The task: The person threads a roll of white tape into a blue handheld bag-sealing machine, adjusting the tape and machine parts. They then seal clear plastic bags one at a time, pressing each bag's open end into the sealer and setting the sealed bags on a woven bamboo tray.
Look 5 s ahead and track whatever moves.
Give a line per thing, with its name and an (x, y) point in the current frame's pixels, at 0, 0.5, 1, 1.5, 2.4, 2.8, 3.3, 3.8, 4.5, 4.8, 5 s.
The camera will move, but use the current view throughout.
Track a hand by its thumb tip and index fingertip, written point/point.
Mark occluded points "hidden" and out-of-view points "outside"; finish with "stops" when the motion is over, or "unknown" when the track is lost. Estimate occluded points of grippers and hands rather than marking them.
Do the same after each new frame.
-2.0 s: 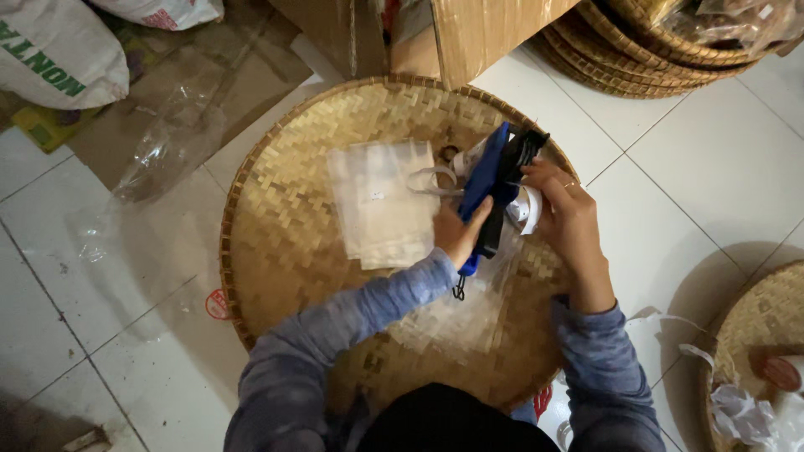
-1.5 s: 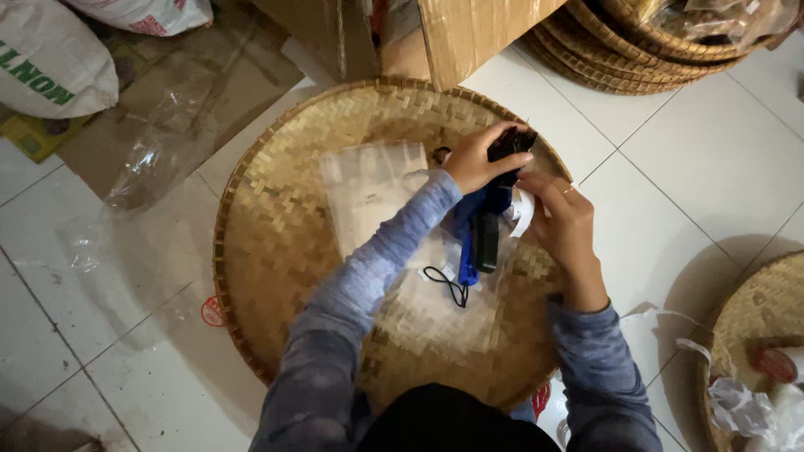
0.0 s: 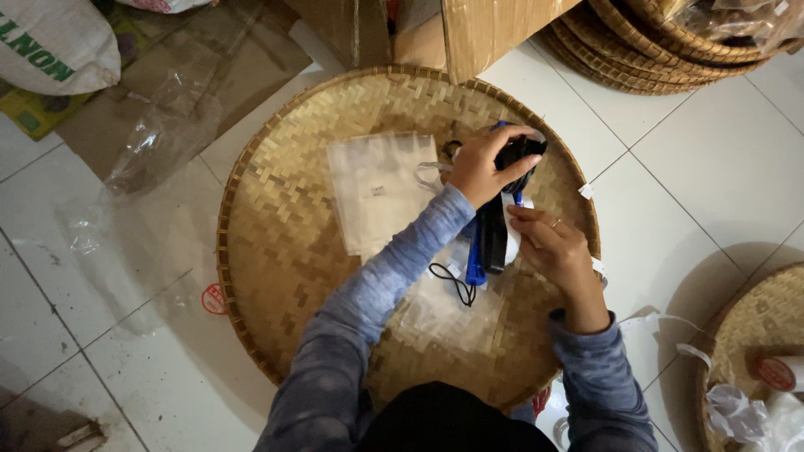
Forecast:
blue handheld label gun: (495, 201) (497, 202) (494, 198) (495, 197) (498, 200) (501, 199) (505, 199) (503, 198) (486, 194) (480, 201) (476, 201)
white label tape: (511, 226) (510, 229) (507, 226) (510, 228) (524, 228) (536, 214) (530, 205) (519, 211) (529, 239) (541, 242) (540, 238)
left hand: (537, 158)/(528, 126) (527, 180)/(532, 153) (515, 175)/(518, 131) (518, 178)/(523, 130) (526, 182)/(531, 141) (531, 172)/(540, 147) (530, 179)/(541, 166) (516, 189)/(513, 164) (521, 236)/(522, 204) (518, 253)/(518, 223) (511, 249)/(512, 226)
right hand: (519, 227)/(516, 222) (515, 227)/(515, 222) (512, 225)/(513, 221) (513, 221)/(515, 217) (524, 210)/(531, 206) (541, 193)/(547, 187) (547, 191)/(547, 181) (537, 203)/(540, 193) (523, 234)/(536, 214) (531, 262)/(533, 230) (522, 245)/(532, 223)

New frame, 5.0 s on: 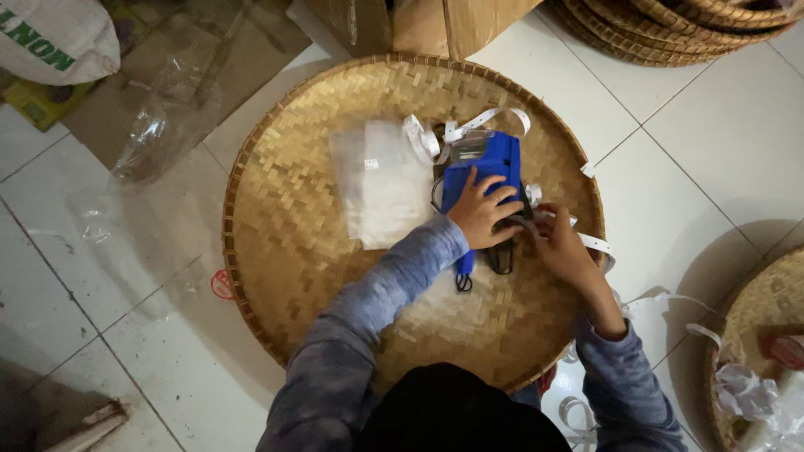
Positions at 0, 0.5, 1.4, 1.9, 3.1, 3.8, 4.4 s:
blue handheld label gun: (482, 183) (482, 183) (496, 179) (544, 164) (470, 178) (551, 130) (577, 129)
white label tape: (548, 220) (553, 203) (556, 191) hidden (553, 182) (593, 183) (626, 183)
left hand: (518, 231)/(519, 208) (504, 215)/(511, 198) (495, 159)/(462, 138) (526, 170)/(512, 104) (444, 130)/(489, 133) (472, 92)/(486, 79) (428, 154)/(390, 107)
right hand: (529, 227)/(540, 204) (542, 227)/(530, 211) (520, 218)/(535, 195) (590, 182)/(578, 176) (484, 229)/(507, 202) (531, 189)/(533, 167) (533, 166)/(553, 145)

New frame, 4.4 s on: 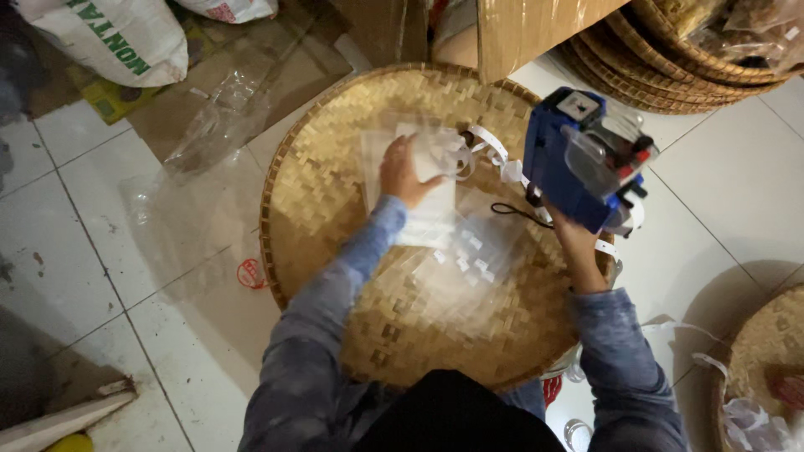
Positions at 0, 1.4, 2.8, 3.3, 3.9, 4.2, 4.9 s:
blue handheld label gun: (585, 161) (676, 260) (646, 220) (613, 197) (585, 169) (594, 169) (479, 160)
white label tape: (631, 213) hidden hidden hidden (619, 227) (625, 227) (514, 152)
tangled white paper strip: (467, 151) (672, 153) hidden hidden hidden hidden hidden
clear plastic bag: (402, 182) (402, 182) (402, 182) (404, 174) (410, 115) (462, 241) (470, 268)
left hand: (445, 178)/(413, 132) (619, 204)/(643, 152) (542, 160)/(536, 128) (397, 149)/(374, 135) (387, 135)/(389, 133) (464, 212)/(446, 195) (404, 164)/(393, 170)
right hand: (543, 192)/(563, 175) (590, 204)/(605, 188) (584, 201)/(596, 178) (561, 196)/(587, 178) (540, 190)/(568, 173) (542, 190)/(564, 174) (496, 192)/(501, 156)

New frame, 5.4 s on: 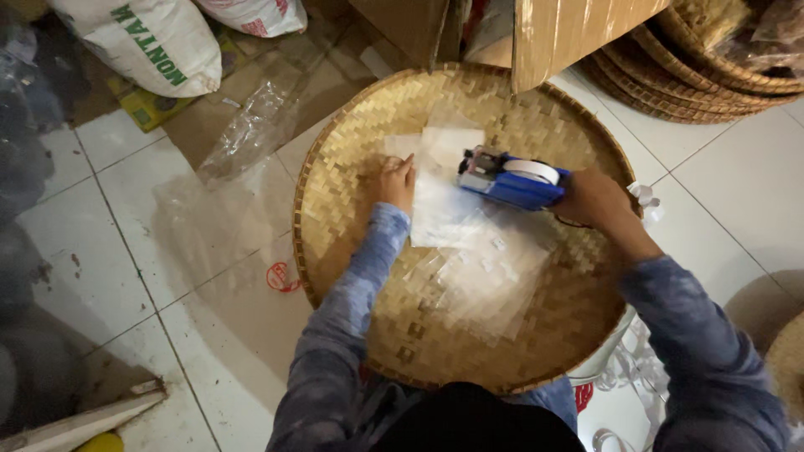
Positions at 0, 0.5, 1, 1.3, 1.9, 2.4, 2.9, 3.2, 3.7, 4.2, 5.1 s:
blue handheld label gun: (513, 181) (569, 173) (500, 165) (507, 185) (555, 175) (503, 180) (559, 165) (571, 153) (490, 182) (576, 162) (551, 192)
white label tape: (531, 171) (616, 173) (531, 156) (528, 176) (597, 173) (520, 172) (593, 169) (622, 169) (507, 176) (619, 169) (578, 194)
clear plastic bag: (446, 178) (498, 254) (517, 296) (517, 296) hidden hidden hidden hidden hidden hidden hidden
clear plastic bag: hidden (453, 171) (445, 187) (445, 170) (513, 307) (513, 307) (513, 307) (513, 307) hidden hidden hidden
clear plastic bag: hidden hidden hidden hidden (451, 174) (441, 178) (428, 160) (478, 235) (509, 296) hidden hidden
clear plastic bag: hidden hidden hidden hidden hidden hidden hidden (453, 165) (445, 186) (490, 223) (517, 294)
clear plastic bag: hidden hidden hidden hidden hidden hidden hidden hidden hidden (457, 167) (444, 149)
left hand: (416, 165)/(414, 155) (483, 223)/(464, 200) (439, 185)/(415, 182) (415, 173)/(412, 178) (465, 202)/(432, 179) (431, 182)/(415, 185) (402, 146)/(402, 144) (464, 195)/(447, 182) (428, 182)/(415, 183) (458, 187)/(465, 200) (413, 164)/(414, 156)
right hand: (547, 206)/(558, 190) (582, 214)/(593, 178) (526, 199)/(539, 175) (542, 213)/(550, 196) (577, 218)/(589, 197) (534, 201)/(547, 185) (581, 207)/(603, 190) (579, 195)/(591, 167) (517, 207)/(534, 195) (585, 206)/(607, 185) (575, 227)/(600, 220)

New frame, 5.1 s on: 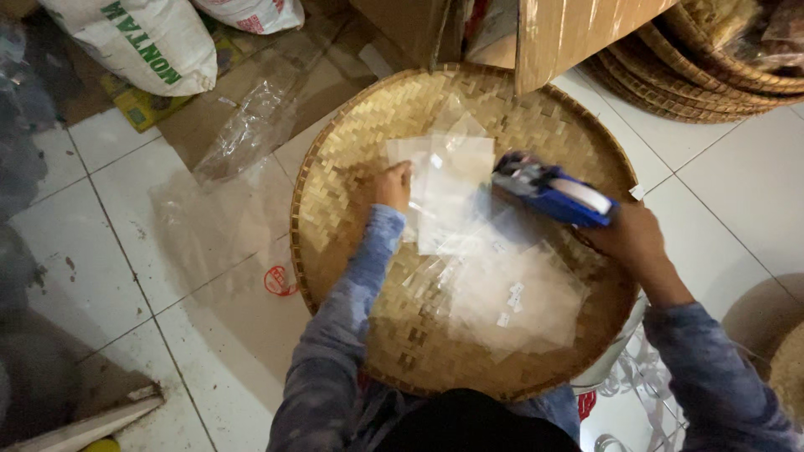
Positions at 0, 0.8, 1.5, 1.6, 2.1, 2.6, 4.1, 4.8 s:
blue handheld label gun: (553, 192) (506, 190) (620, 157) (621, 152) (492, 166) (588, 174) (590, 162) (497, 177)
white label tape: (580, 195) (526, 183) (683, 184) (692, 182) (509, 162) (631, 188) (645, 178) (526, 178)
clear plastic bag: (445, 148) (511, 294) hidden hidden hidden hidden hidden hidden
clear plastic bag: hidden (459, 192) (505, 208) (514, 244) (515, 280) hidden hidden hidden
clear plastic bag: hidden hidden (466, 170) (466, 170) (456, 190) (462, 115) (512, 301) hidden
clear plastic bag: hidden hidden hidden hidden hidden (465, 188) (516, 229) (508, 250)
left hand: (413, 163)/(415, 155) (440, 196)/(422, 195) (457, 189)/(462, 193) (490, 232)/(488, 227) (443, 196)/(421, 190) (426, 167)/(422, 174) (479, 221)/(478, 230) (449, 210)/(417, 191)
right hand: (577, 228)/(603, 221) (538, 215)/(559, 207) (620, 201)/(635, 189) (614, 198)/(633, 185) (525, 195)/(543, 183) (598, 207)/(621, 195) (597, 211)/(616, 183) (528, 213)/(534, 193)

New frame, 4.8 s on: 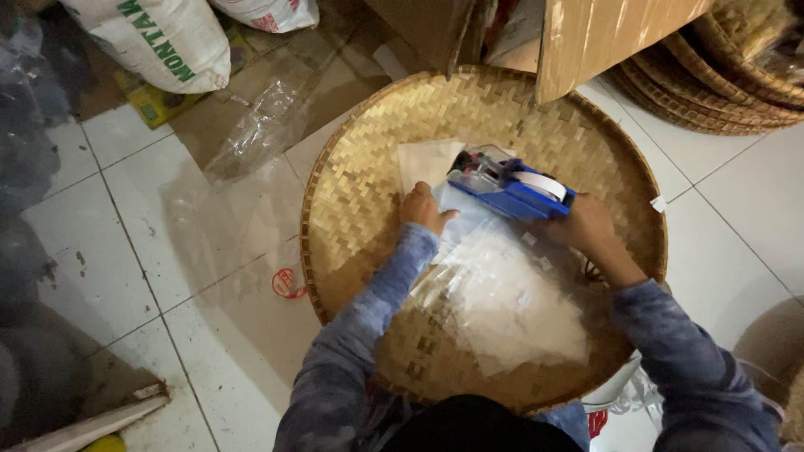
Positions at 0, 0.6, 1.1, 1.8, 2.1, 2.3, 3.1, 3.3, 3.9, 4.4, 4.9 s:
blue handheld label gun: (509, 183) (526, 202) (557, 205) (550, 196) (548, 196) (547, 198) (564, 196) (594, 187) stops
white label tape: (539, 185) (553, 203) (593, 214) (592, 214) (591, 214) (589, 216) (608, 222) (636, 218) (634, 222) stops
clear plastic bag: (467, 203) (472, 206) (470, 204) (465, 207) (463, 206) (463, 206) (463, 197) (497, 234) (502, 283) stops
left hand: (458, 214)/(427, 195) (461, 213)/(429, 194) (452, 202)/(445, 173) (438, 189)/(450, 176) (447, 194)/(444, 178) (448, 198)/(442, 181) (439, 177)/(430, 165) (471, 225)/(467, 209) (453, 202)/(452, 188) (450, 208)/(453, 186) (449, 209)/(454, 199)
right hand: (539, 221)/(546, 201) (565, 236)/(584, 224) (591, 248)/(608, 230) (560, 239)/(575, 218) (558, 239)/(574, 221) (559, 242)/(575, 222) (572, 238)/(589, 214) (585, 224)/(611, 206) (585, 223)/(607, 211) stops

